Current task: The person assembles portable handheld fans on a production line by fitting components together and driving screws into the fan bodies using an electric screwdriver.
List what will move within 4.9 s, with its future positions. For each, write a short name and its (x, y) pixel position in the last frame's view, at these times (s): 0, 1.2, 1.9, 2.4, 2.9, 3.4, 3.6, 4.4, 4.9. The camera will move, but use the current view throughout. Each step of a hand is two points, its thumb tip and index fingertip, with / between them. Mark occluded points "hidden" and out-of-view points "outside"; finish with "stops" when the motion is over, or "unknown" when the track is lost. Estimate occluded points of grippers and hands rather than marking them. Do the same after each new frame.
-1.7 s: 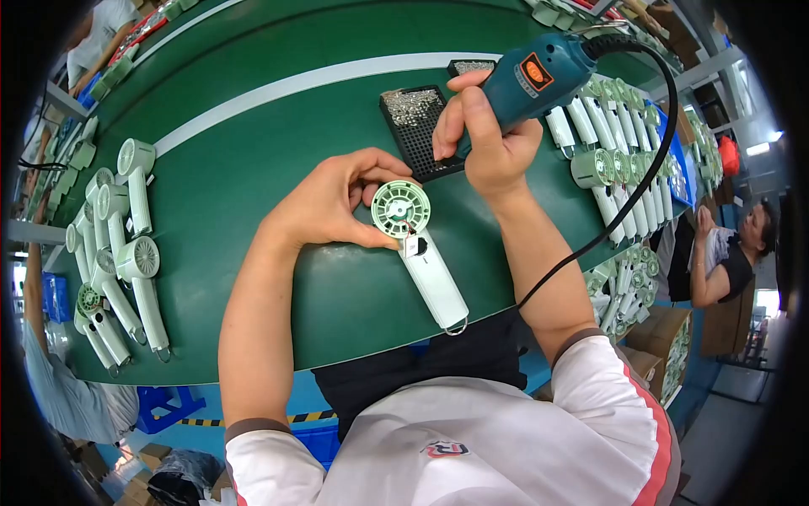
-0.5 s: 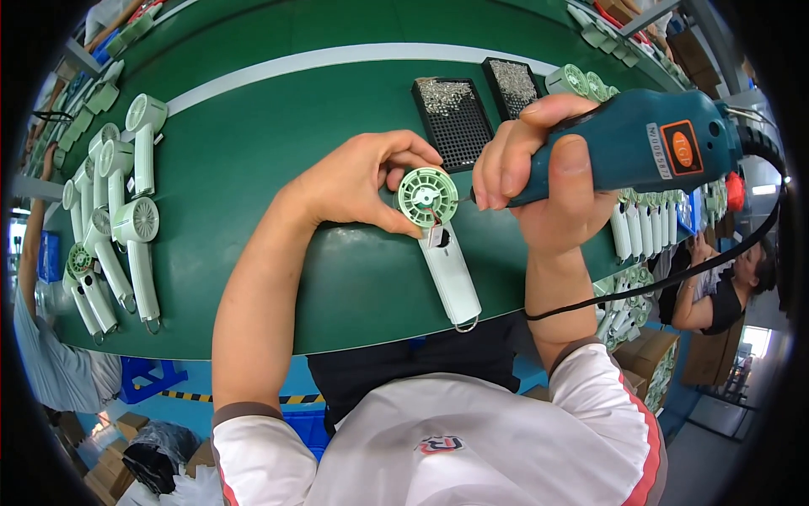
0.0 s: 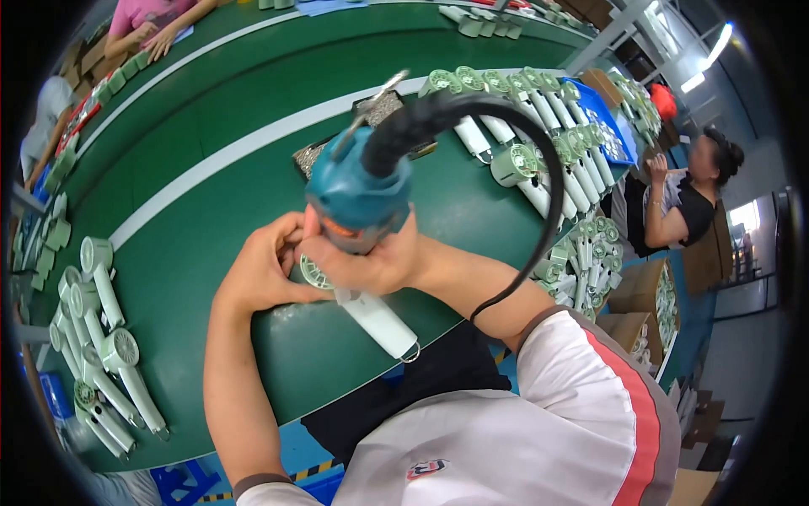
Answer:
mint green handheld fan: (358, 304) (359, 277) (237, 224) (307, 221) (471, 234) (488, 185) (491, 187) (505, 189) (505, 189)
teal electric screwdriver: (358, 196) (442, 169) (294, 279) (276, 270) stops
left hand: (329, 296)/(322, 228) (334, 281)/(327, 220) (195, 230)/(180, 191) (277, 224)/(252, 183) (345, 269)/(329, 221) (286, 238)/(283, 224) (282, 232)/(281, 221) (254, 237)/(255, 229) (252, 221)/(254, 214)
right hand: (307, 254)/(301, 217) (398, 191)/(376, 133) (261, 258)/(244, 235) (366, 300)/(331, 282) (477, 263)/(495, 223) (489, 205)/(502, 184) (493, 208)/(506, 188) (503, 223)/(521, 211) (690, 435)/(659, 455)

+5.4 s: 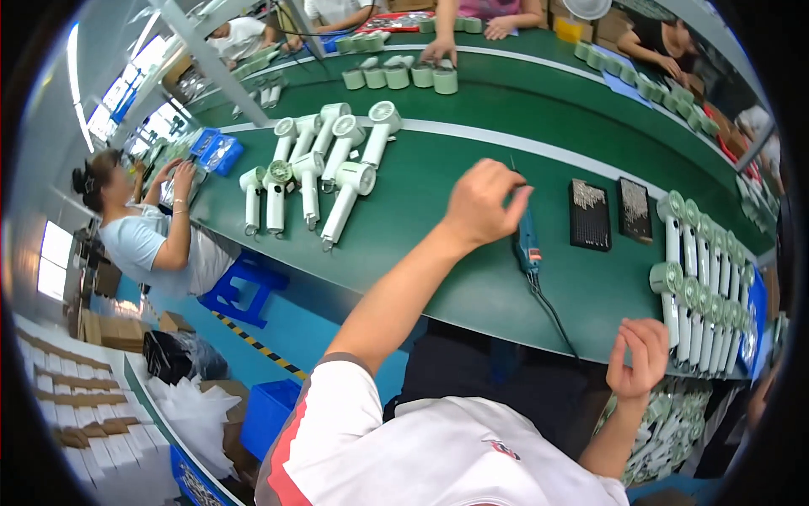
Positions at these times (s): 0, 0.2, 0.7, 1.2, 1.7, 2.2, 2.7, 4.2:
mint green handheld fan: (345, 201) (345, 201) (343, 196) (509, 253) (545, 258) (520, 262) (486, 239) (478, 171)
left hand: (522, 191)/(517, 184) (378, 177)/(360, 176) (358, 203)/(342, 211) (496, 253)/(511, 244) (531, 300)/(545, 268) (511, 306)/(528, 271) (497, 271)/(498, 263) (477, 197)/(470, 192)
right hand: (625, 334)/(626, 327) (614, 333)/(616, 325) (592, 326)/(592, 322) (510, 314)/(539, 274) (538, 336)/(532, 304) (512, 327)/(537, 299) (497, 296)/(518, 267) (572, 227)/(612, 203)

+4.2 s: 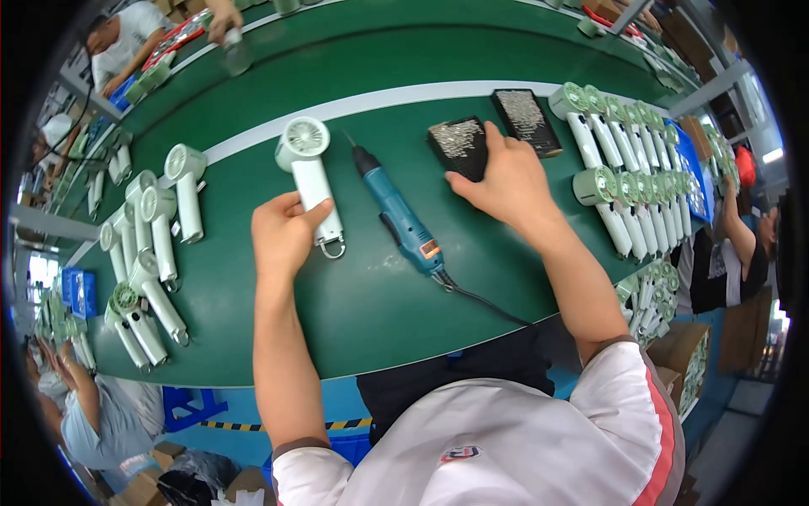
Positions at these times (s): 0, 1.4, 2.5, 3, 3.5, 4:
black screw tray: (461, 148) (457, 172) (450, 168) (467, 175) (457, 170) (454, 171)
left hand: (327, 202)/(317, 197) (259, 171)/(263, 191) (249, 180)/(257, 205) (276, 168)/(274, 191) (256, 170)/(263, 191) (253, 170)/(263, 193)
right hand: (459, 178)/(498, 126) (463, 198)/(494, 131) (453, 204)/(477, 130) (467, 205)/(488, 134) (459, 203)/(491, 131) (458, 206)/(493, 130)

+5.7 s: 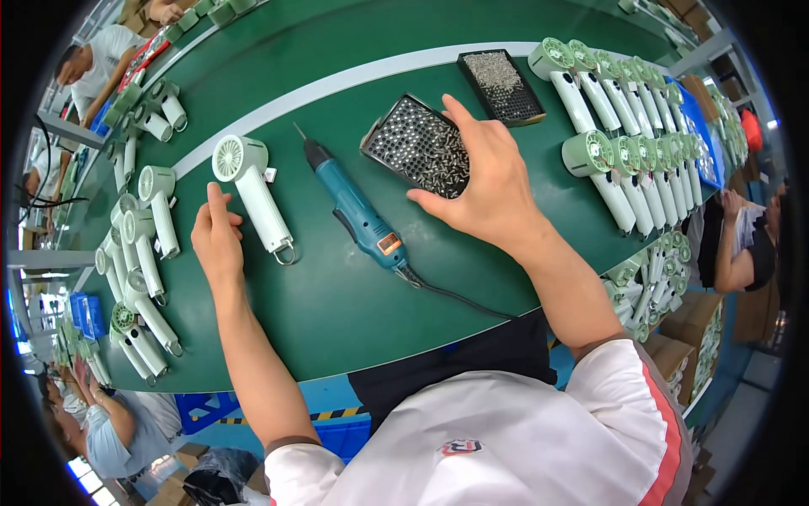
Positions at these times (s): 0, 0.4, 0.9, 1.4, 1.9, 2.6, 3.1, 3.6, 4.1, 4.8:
black screw tray: (420, 148) (431, 151) (419, 169) (416, 173) (423, 162) (414, 161) stops

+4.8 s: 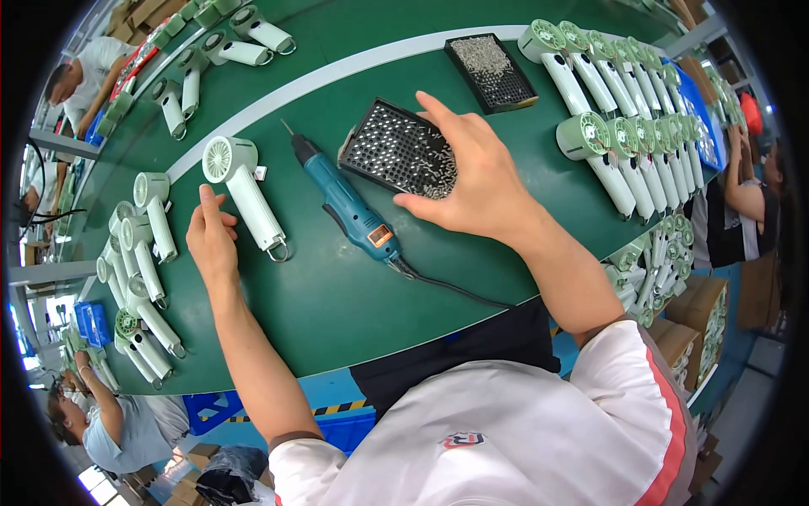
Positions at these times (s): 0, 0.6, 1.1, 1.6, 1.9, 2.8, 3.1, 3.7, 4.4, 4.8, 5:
black screw tray: (401, 152) (402, 153) (375, 163) (403, 154) (403, 154) (409, 149) (410, 159) (385, 174) (368, 190) (356, 199) (356, 199)
black screw tray: (490, 72) (490, 72) (490, 72) (490, 72) (490, 72) (481, 58) (484, 64) (447, 88) (433, 95) outside hidden
left hand: (205, 184)/(223, 196) (188, 306)/(207, 283) (368, 356)/(372, 352) (344, 381)/(347, 376) (329, 366)/(332, 364) (479, 231)/(453, 162) (471, 245)/(444, 176) (416, 252)/(402, 210) (380, 262)/(386, 219) (266, 317)/(266, 286) (241, 327)/(243, 301)
right hand: (414, 197)/(425, 96) (413, 186)/(410, 104) (417, 184)/(394, 169) (406, 238)/(379, 225) (380, 252)/(344, 235) (470, 87)/(510, 71) (487, 91)/(520, 57) (443, 122)/(479, 68) (427, 131)/(466, 72) (543, 11)/outside unknown

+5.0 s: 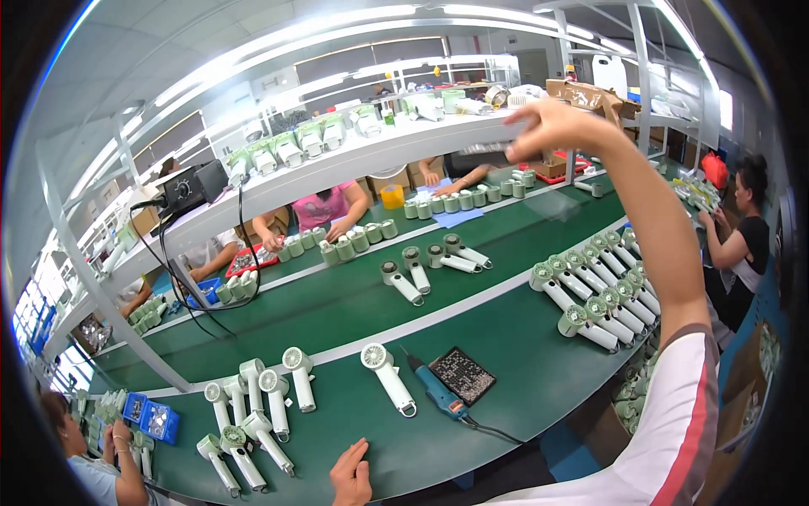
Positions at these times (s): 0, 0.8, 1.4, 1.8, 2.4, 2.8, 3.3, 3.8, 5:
teal electric screwdriver: (437, 388) (437, 388) (437, 388) (437, 388) (437, 388) (437, 388) (437, 388) (437, 388) (535, 427)
black screw tray: (461, 376) (461, 376) (461, 376) (461, 376) (464, 377) (482, 364) (487, 364) (466, 354) (466, 354)
black screw tray: (490, 152) (426, 119) (420, 123) hidden hidden hidden hidden hidden hidden
left hand: (365, 460)/(367, 446) (366, 464)/(368, 450) (356, 478)/(364, 467) outside outside outside outside outside (523, 411)/(528, 415)
right hand: (512, 160)/(505, 127) (425, 119)/(450, 111) (424, 111)/(455, 107) (486, 372)/(471, 366) (470, 399)/(478, 350) (512, 367)/(476, 336) (509, 359)/(470, 349) (488, 383)/(462, 387) (574, 446)/(576, 429)

